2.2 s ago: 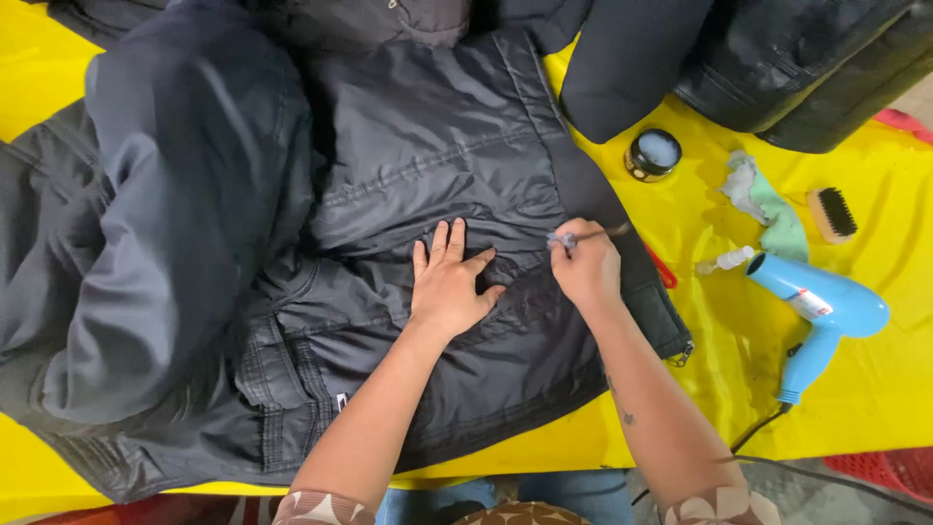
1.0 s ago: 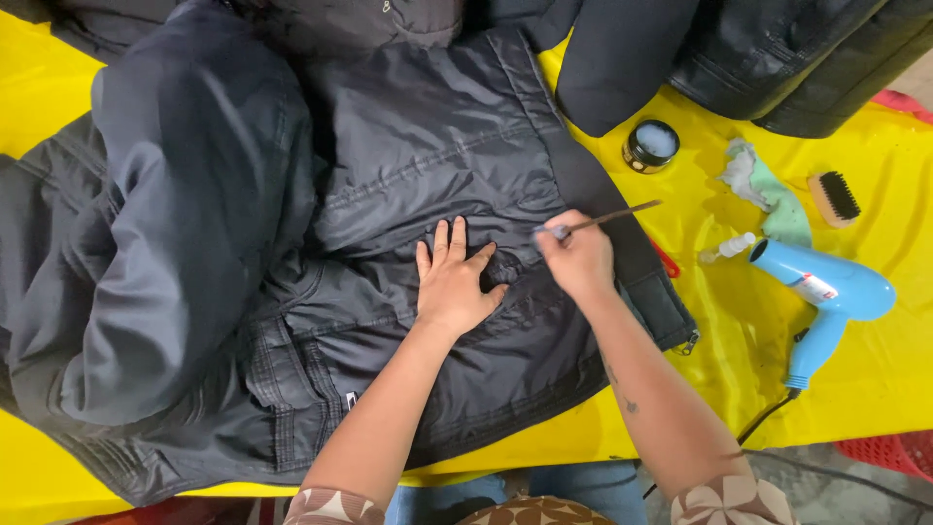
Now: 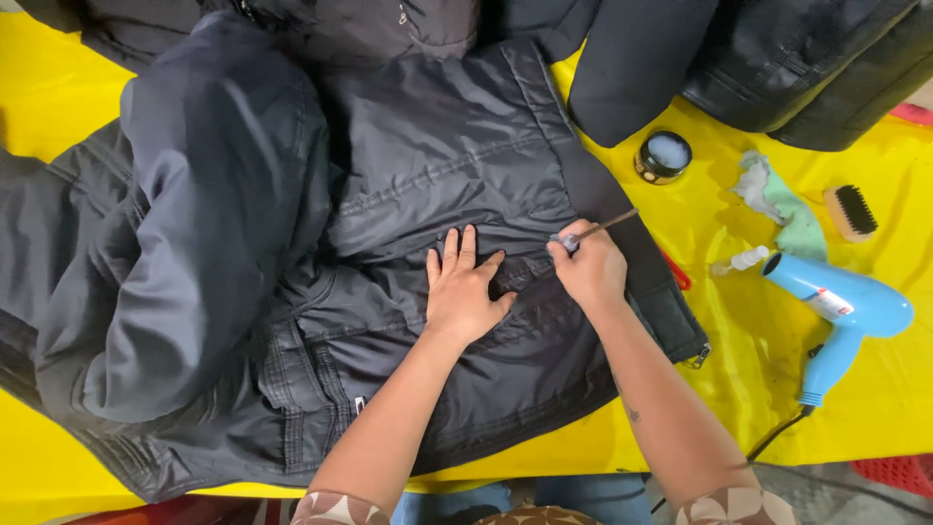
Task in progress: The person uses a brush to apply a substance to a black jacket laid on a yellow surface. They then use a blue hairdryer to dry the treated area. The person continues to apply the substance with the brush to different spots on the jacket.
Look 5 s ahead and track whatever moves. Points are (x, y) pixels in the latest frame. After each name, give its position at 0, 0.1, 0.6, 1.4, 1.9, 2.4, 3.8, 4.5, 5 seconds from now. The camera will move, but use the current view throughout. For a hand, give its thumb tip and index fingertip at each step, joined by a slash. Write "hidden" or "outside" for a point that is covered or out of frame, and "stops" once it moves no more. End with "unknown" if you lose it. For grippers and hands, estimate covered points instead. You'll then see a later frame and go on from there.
thin wooden-handled brush with blue-grey tip: (595, 229) (599, 230) (598, 234) (557, 263) (558, 259) (522, 285) (583, 247) (557, 252) (570, 241)
left hand: (512, 295)/(500, 254) (512, 296)/(499, 254) (513, 295)/(501, 254) (515, 295)/(500, 255) (511, 290)/(496, 254) (445, 294)/(427, 254) (438, 288)/(431, 256) stops
right hand: (552, 250)/(565, 241) (542, 247)/(553, 240) (542, 249)/(553, 242) (521, 271)/(530, 263) (519, 267)/(525, 257) (480, 293)/(484, 281) (537, 262)/(548, 256) (515, 262)/(523, 259) (535, 259)/(548, 253)

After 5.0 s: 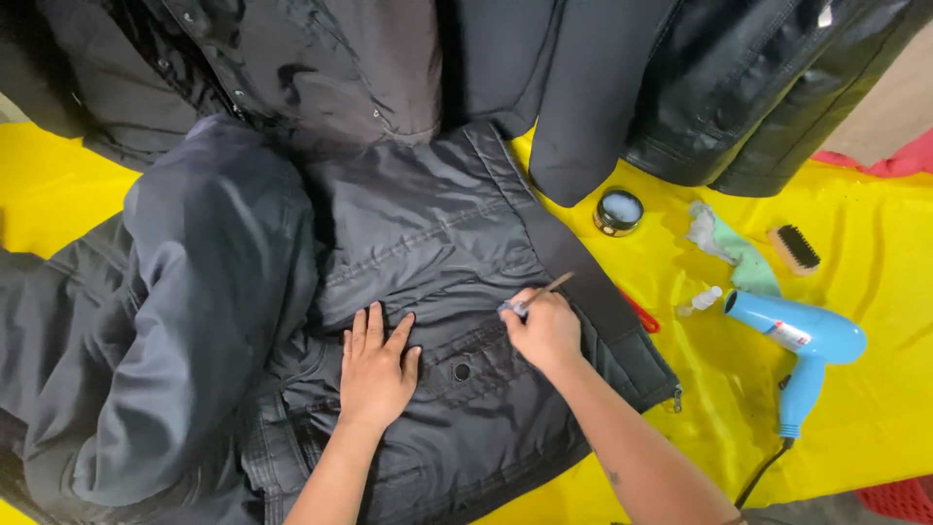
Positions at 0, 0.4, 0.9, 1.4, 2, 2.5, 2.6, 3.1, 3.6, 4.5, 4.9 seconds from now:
thin wooden-handled brush with blue-grey tip: (536, 295) (505, 313) (482, 321) (472, 323) (501, 307) (461, 324) (506, 300) (452, 341) (434, 340) (540, 305) (543, 307)
left hand: (415, 351)/(409, 318) (412, 355)/(411, 322) (414, 356)/(421, 333) (416, 361)/(417, 329) (400, 361)/(407, 326) (385, 380)/(378, 338) (384, 380)/(377, 339) (376, 378)/(377, 345) (376, 379)/(383, 356) (366, 366)/(352, 341) (364, 366)/(352, 342)
right hand: (506, 315)/(518, 308) (478, 330)/(486, 324) (452, 343)/(460, 334) (440, 351)/(450, 343) (471, 328)/(479, 324) (431, 349)/(441, 342) (477, 319)/(484, 314) (422, 363)/(432, 353) (407, 365)/(416, 355) (494, 322)/(498, 319) (495, 320)/(499, 318)

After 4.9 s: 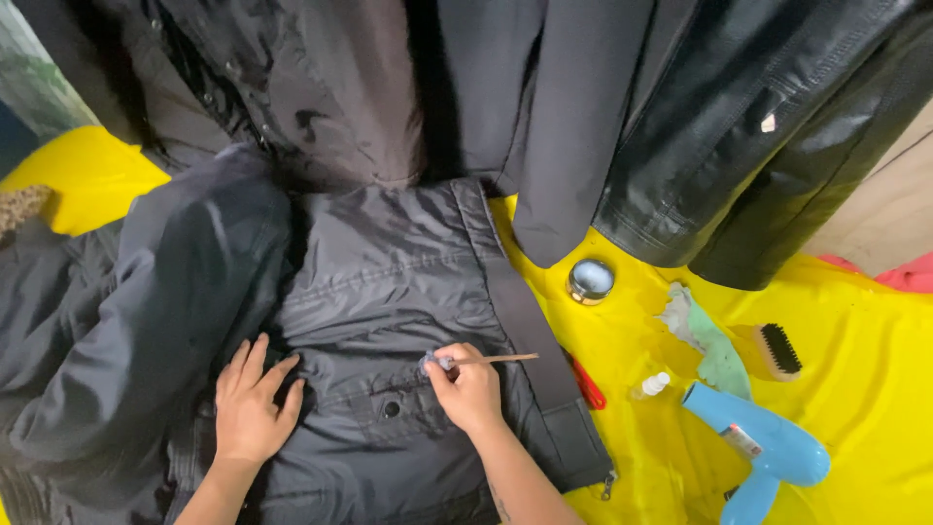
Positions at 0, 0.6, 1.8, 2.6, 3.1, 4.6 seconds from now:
thin wooden-handled brush with blue-grey tip: (481, 360) (506, 361) (515, 370) (502, 388) (433, 377) (402, 373)
left hand: (299, 385)/(295, 360) (298, 399)/(295, 372) (289, 425)/(312, 384) (345, 407)/(345, 373) (350, 410)/(352, 353) (323, 372)/(350, 348)
right hand: (430, 364)/(437, 363) (444, 351)/(452, 350) (467, 342)/(478, 344) (465, 346)/(470, 334) (399, 375)/(393, 365) (348, 385)/(357, 375)

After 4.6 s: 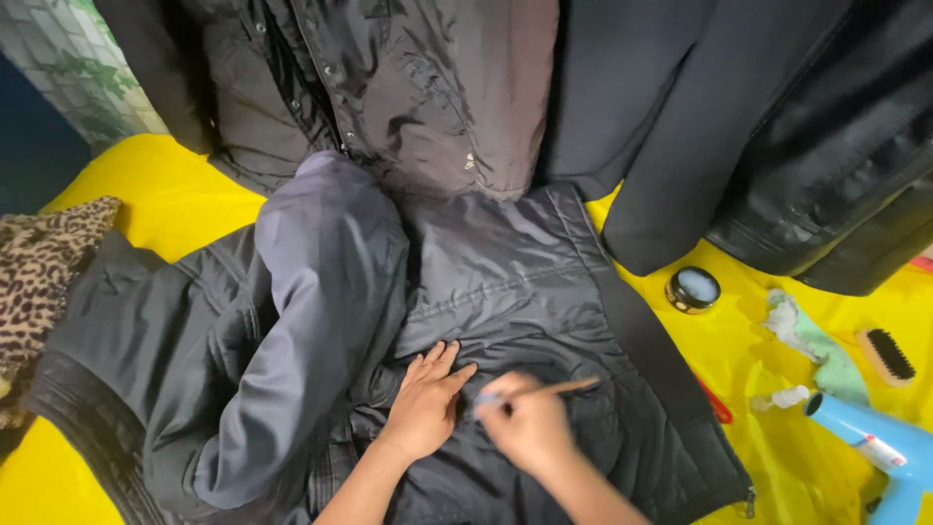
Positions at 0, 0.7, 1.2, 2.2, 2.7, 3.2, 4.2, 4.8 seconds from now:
thin wooden-handled brush with blue-grey tip: (536, 392) (502, 414) (530, 393) (574, 369) (570, 384) (543, 380) (511, 408) (498, 401)
left hand: (451, 393)/(474, 367) (457, 384)/(470, 355) (460, 387)/(472, 358) (468, 382)/(475, 357) (465, 395)/(480, 372) stops
right hand: (483, 406)/(486, 395) (458, 421)/(469, 416) (477, 401)/(484, 390) (523, 381)/(540, 387) (525, 387)/(533, 384) (504, 399)/(511, 390) (472, 429)/(471, 418) (465, 425)/(470, 414)

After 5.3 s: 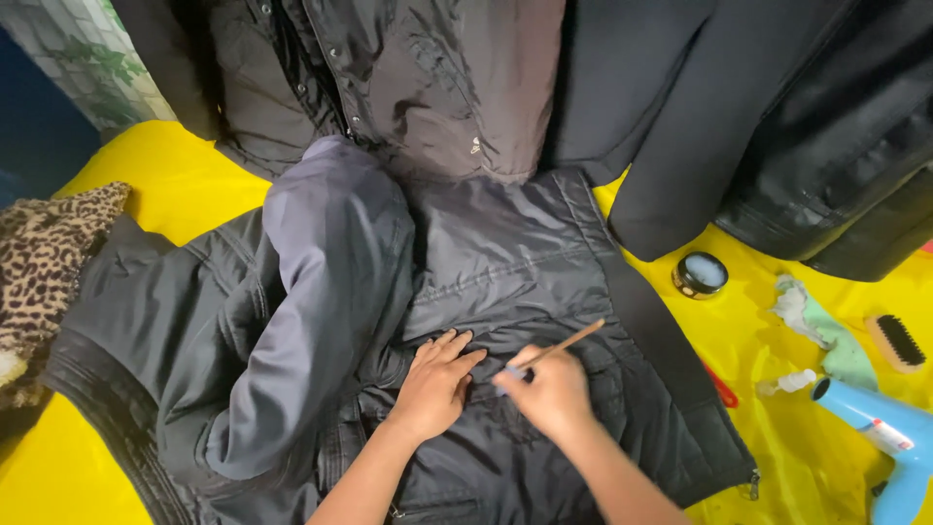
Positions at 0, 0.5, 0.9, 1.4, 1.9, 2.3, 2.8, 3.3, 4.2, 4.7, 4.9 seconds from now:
thin wooden-handled brush with blue-grey tip: (551, 351) (577, 342) (554, 355) (521, 400) (505, 407) (582, 356) (556, 377) (535, 388) (569, 363) (506, 408) (506, 410)
left hand: (463, 377)/(483, 353) (465, 377)/(483, 354) (459, 379)/(482, 353) (459, 358)/(471, 339) stops
right hand: (498, 376)/(510, 372) (523, 364)/(538, 365) (503, 378)/(509, 373) (476, 402)/(478, 394) (460, 412)/(459, 402) (531, 367)/(535, 356) (507, 387)/(512, 380) (485, 402)/(495, 394) (525, 378)/(530, 374) (483, 402)/(488, 404) (482, 404)/(487, 402)

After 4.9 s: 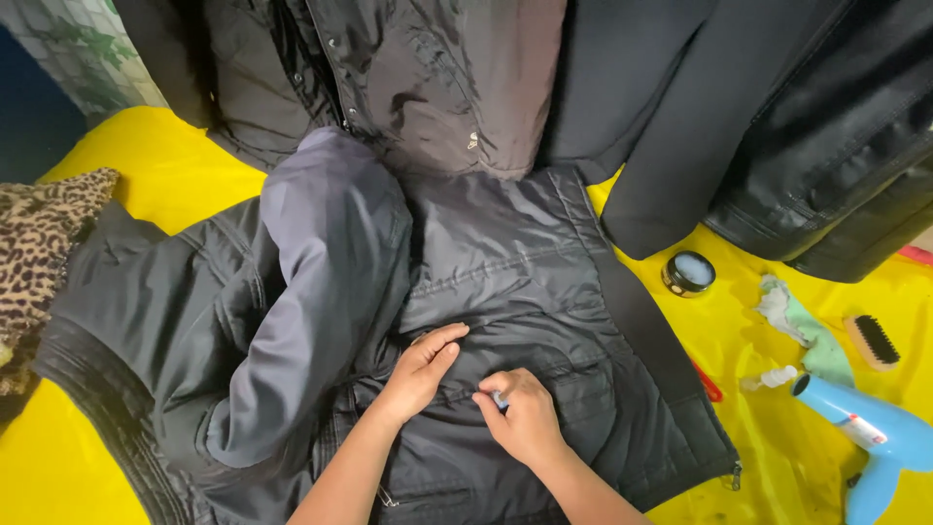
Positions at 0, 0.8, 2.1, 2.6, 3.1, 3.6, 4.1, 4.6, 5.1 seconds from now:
thin wooden-handled brush with blue-grey tip: (500, 401) (476, 402) (531, 380) (519, 389) (577, 353) (575, 352) (555, 381) (537, 387) (542, 378)
right hand: (477, 395)/(482, 393) (461, 414)/(466, 399) (485, 391)/(488, 381) (472, 406)/(478, 402) (521, 367)/(528, 360) (529, 360)/(536, 356) (509, 385)/(514, 381) (492, 388)/(497, 385) (483, 392)/(487, 388)

